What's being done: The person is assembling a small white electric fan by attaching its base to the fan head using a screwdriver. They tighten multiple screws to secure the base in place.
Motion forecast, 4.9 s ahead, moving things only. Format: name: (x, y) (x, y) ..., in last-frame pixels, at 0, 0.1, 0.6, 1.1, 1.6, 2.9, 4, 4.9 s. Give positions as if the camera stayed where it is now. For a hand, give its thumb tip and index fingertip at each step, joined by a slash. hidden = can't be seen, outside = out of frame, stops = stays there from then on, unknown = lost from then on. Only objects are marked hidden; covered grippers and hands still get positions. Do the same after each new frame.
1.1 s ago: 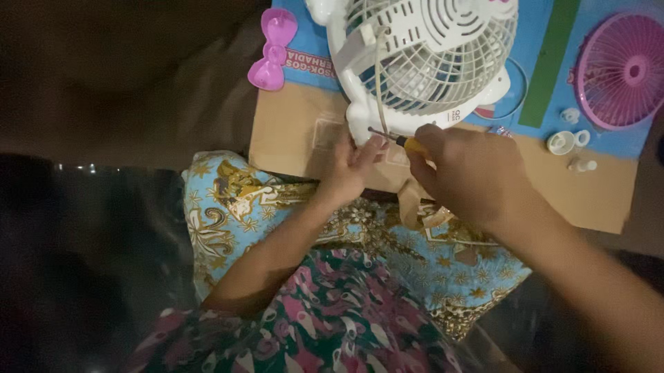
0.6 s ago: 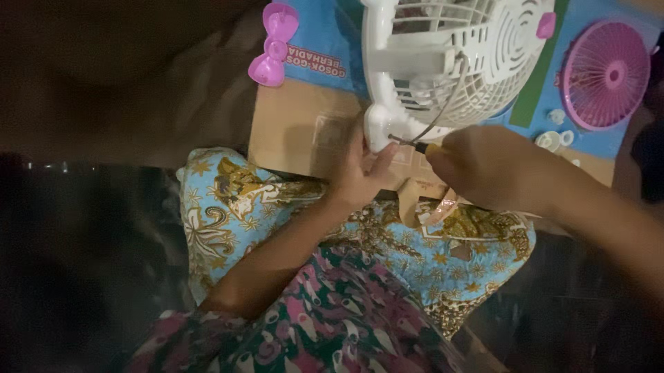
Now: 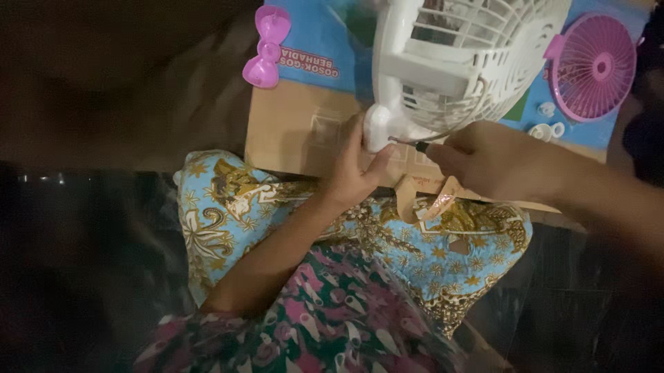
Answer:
white electric fan: (456, 57) (456, 54) (445, 51) (440, 54) (446, 63) (442, 47) (441, 43) (426, 37)
yellow-handled screwdriver: (426, 148) (424, 148) (430, 144) (430, 146) (428, 143) (420, 141) (459, 146) (489, 142)
left hand: (390, 147)/(376, 108) (393, 146)/(378, 109) (389, 142)/(374, 107) (383, 139)/(370, 103) (391, 141)/(384, 109) (386, 142)/(369, 102) (385, 138)/(376, 114) (331, 86)/(326, 68)
right hand: (428, 149)/(459, 175) (430, 157)/(454, 170) (431, 153)/(445, 149) (441, 154)/(464, 174) (433, 149)/(458, 162) (424, 145)/(444, 158) (455, 156)/(481, 153) (456, 139)/(470, 149)

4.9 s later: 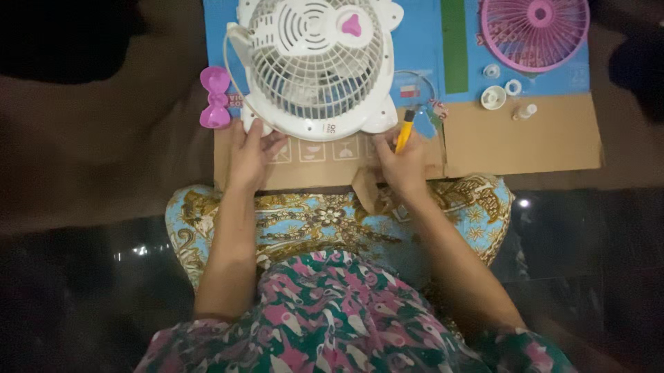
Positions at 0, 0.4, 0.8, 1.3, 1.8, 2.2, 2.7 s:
white electric fan: (316, 60) (318, 67) (315, 79) (319, 79) (323, 90) (326, 92) (330, 91)
yellow-handled screwdriver: (406, 126) (405, 95) (376, 136) (403, 146) (376, 158) (370, 154) (363, 152)
pink plastic bow: (216, 98) (216, 98) (192, 106) (174, 107) stops
left hand: (258, 121)/(255, 109) (260, 127)/(252, 114) (234, 98)/(221, 84) (337, 172)/(341, 159) (348, 166)/(354, 161) (353, 166)/(357, 163) (354, 166)/(358, 165)
right hand: (376, 133)/(392, 137) (377, 102)/(394, 108) (350, 143)/(363, 152) (405, 154)/(412, 154) (383, 168)/(381, 156) (376, 163)/(386, 158) (366, 151)/(389, 151)

